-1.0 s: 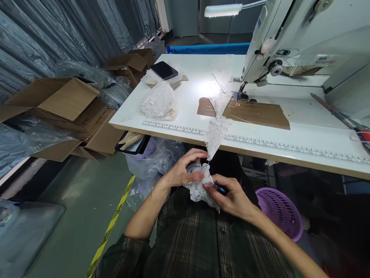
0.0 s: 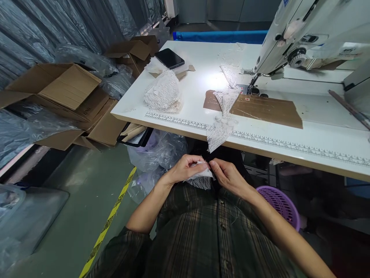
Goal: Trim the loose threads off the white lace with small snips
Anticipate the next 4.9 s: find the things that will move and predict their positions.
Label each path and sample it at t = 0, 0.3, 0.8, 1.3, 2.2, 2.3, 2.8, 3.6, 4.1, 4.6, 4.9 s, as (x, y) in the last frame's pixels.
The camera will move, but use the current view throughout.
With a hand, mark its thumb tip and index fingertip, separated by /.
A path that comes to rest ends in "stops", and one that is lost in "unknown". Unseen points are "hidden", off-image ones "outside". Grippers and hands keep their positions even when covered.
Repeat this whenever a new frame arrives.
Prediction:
small blue thread snips: hidden hidden (224, 168) (224, 167) (220, 163) (220, 162) (218, 160) hidden hidden (217, 167) (217, 166)
chain of stitched white lace pieces: (224, 114) (224, 114) (225, 113) (238, 109) (225, 117) (225, 117) (221, 119) (219, 120) (219, 118) (221, 115) (221, 115)
left hand: (210, 167)/(206, 172) (209, 168)/(207, 173) (211, 147)/(210, 148) (215, 192)/(206, 196) (212, 170)/(209, 168) (210, 168)/(208, 168) (207, 170)/(206, 175) (199, 167)/(197, 170) (199, 166)/(197, 170) (204, 170)/(203, 167) (205, 170)/(203, 159)
right hand: (210, 163)/(216, 175) (210, 166)/(213, 175) (216, 169)/(217, 171) (211, 170)/(219, 176) (221, 167)/(218, 179) (219, 166)/(217, 176) (206, 159)/(212, 169) (206, 166)/(211, 178) (201, 164)/(207, 173) (202, 175)/(208, 172) (204, 171)/(205, 169)

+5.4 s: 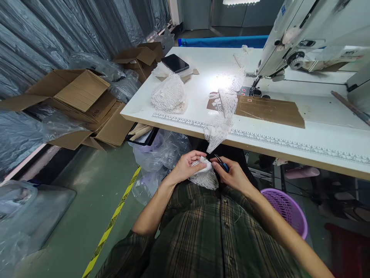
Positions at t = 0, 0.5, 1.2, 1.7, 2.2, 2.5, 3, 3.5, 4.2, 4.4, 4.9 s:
small blue thread snips: (223, 164) (221, 164) (222, 170) (226, 164) (227, 163) (228, 162) (237, 168) (255, 165) (227, 173) (229, 171) (251, 163)
white lace piece: (203, 172) (205, 174) (204, 173) (206, 172) (208, 172) (210, 172) (216, 170) (237, 161) (206, 173) (204, 174) (204, 174)
left hand: (209, 167)/(207, 158) (213, 167)/(211, 162) (208, 163)/(207, 161) (213, 162)/(210, 158) (219, 163)/(215, 158) (220, 160)/(216, 160) (222, 161)/(218, 158) (230, 162)/(225, 163) (208, 159)/(205, 153) (202, 154)/(200, 151) (210, 154)/(206, 160)
right hand: (212, 165)/(209, 166) (212, 164)/(210, 168) (211, 176)/(211, 171) (216, 164)/(212, 164) (220, 165)/(218, 165) (220, 162)/(219, 164) (224, 171)/(226, 172) (241, 165)/(242, 165) (215, 174)/(216, 176) (219, 170)/(219, 171) (234, 159)/(232, 161)

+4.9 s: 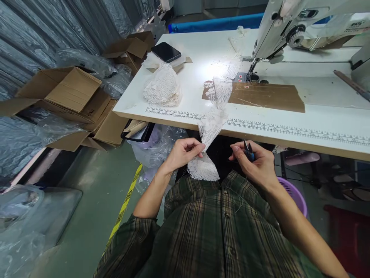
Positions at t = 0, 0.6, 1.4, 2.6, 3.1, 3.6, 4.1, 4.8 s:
small blue thread snips: (249, 152) (237, 157) (220, 158) (226, 161) stops
left hand: (207, 146)/(204, 153) (204, 153)/(203, 152) (207, 156)/(202, 147) (214, 156)/(208, 147) stops
right hand: (232, 149)/(230, 151) (227, 155)/(224, 160) (210, 159)/(207, 159) (215, 159)/(216, 161) (214, 162)/(214, 159) (215, 164)/(215, 160) (214, 163)/(215, 157) (214, 160)/(218, 162)

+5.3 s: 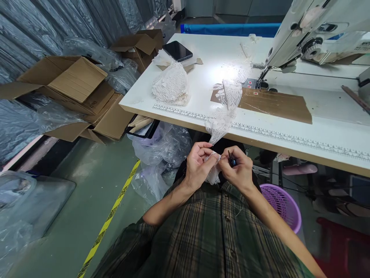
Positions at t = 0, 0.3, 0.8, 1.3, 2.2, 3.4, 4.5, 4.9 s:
small blue thread snips: (232, 161) (231, 160) (237, 160) (244, 158) (229, 163) (233, 159) (244, 156) (242, 155)
white lace piece: (213, 167) (214, 166) (222, 167) (228, 165) (212, 166) (215, 162) (208, 169) (208, 169)
left hand: (219, 156)/(211, 148) (217, 155)/(209, 148) (219, 158)/(216, 154) (214, 163)/(221, 167) (210, 153)/(206, 146) (211, 154)/(206, 144) (204, 140)/(204, 145) (217, 156)/(209, 159)
right hand: (220, 159)/(225, 163) (219, 161)/(221, 159) (224, 160)/(224, 163) (230, 157)/(231, 158) (218, 163)/(219, 168) (223, 159)/(222, 161) (232, 154)/(227, 154) (230, 151)/(224, 152)

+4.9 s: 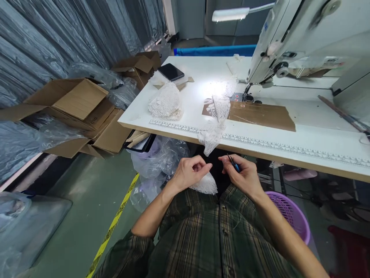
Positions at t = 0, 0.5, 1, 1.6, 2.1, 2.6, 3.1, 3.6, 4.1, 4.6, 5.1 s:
small blue thread snips: (235, 164) (230, 163) (225, 187) hidden hidden (219, 172) (230, 157) (219, 200) (219, 184) (219, 170) (229, 155)
white lace piece: hidden (198, 170) (204, 188) (204, 181) (204, 181) (204, 183) (203, 179) hidden hidden hidden hidden
left hand: (211, 167)/(204, 170) (220, 187)/(212, 193) (212, 177)/(218, 173) (210, 168)/(211, 169) (211, 169)/(210, 171) (211, 170)/(210, 174) (207, 169)/(207, 162) (202, 164)/(209, 158) (211, 163)/(209, 165) (209, 164)/(210, 166) (208, 173)/(207, 160)
right hand: (223, 161)/(218, 162) (216, 165)/(220, 165) (210, 190)/(210, 192) (214, 162)/(215, 174) (213, 166)/(216, 176) (210, 173)/(209, 175) (217, 154)/(214, 156) (210, 205)/(209, 209) (215, 161)/(214, 172) (209, 173)/(213, 176) (214, 154)/(213, 155)

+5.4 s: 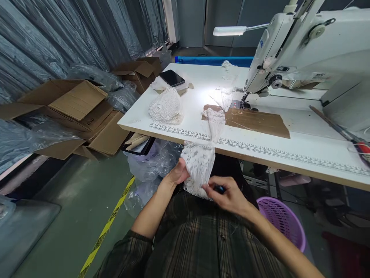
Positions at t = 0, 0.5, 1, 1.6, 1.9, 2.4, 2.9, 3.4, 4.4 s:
small blue thread snips: (219, 189) hidden hidden (216, 179) (224, 163) (217, 209) hidden hidden (222, 180)
chain of stitched white lace pieces: (213, 135) (214, 124) (214, 123) (214, 123) (213, 124) (210, 123) (211, 124) (211, 122) (208, 134)
white lace piece: (198, 164) (200, 182) (200, 181) (200, 184) (201, 184) hidden hidden hidden hidden
left hand: (181, 161)/(205, 159) (208, 170)/(207, 168) (207, 167)/(206, 170) (205, 170)/(205, 168) (205, 175)/(205, 164) (200, 167)/(209, 161) (209, 169)/(208, 170) (208, 168)/(206, 170) (193, 157)/(208, 159)
right hand: (205, 188)/(209, 198) (214, 171)/(210, 179) (210, 164)/(210, 176) (205, 181)/(211, 182) (212, 161)/(211, 159) (208, 213)/(211, 218) (210, 163)/(212, 176) (207, 166)/(214, 177) (207, 179)/(208, 186)

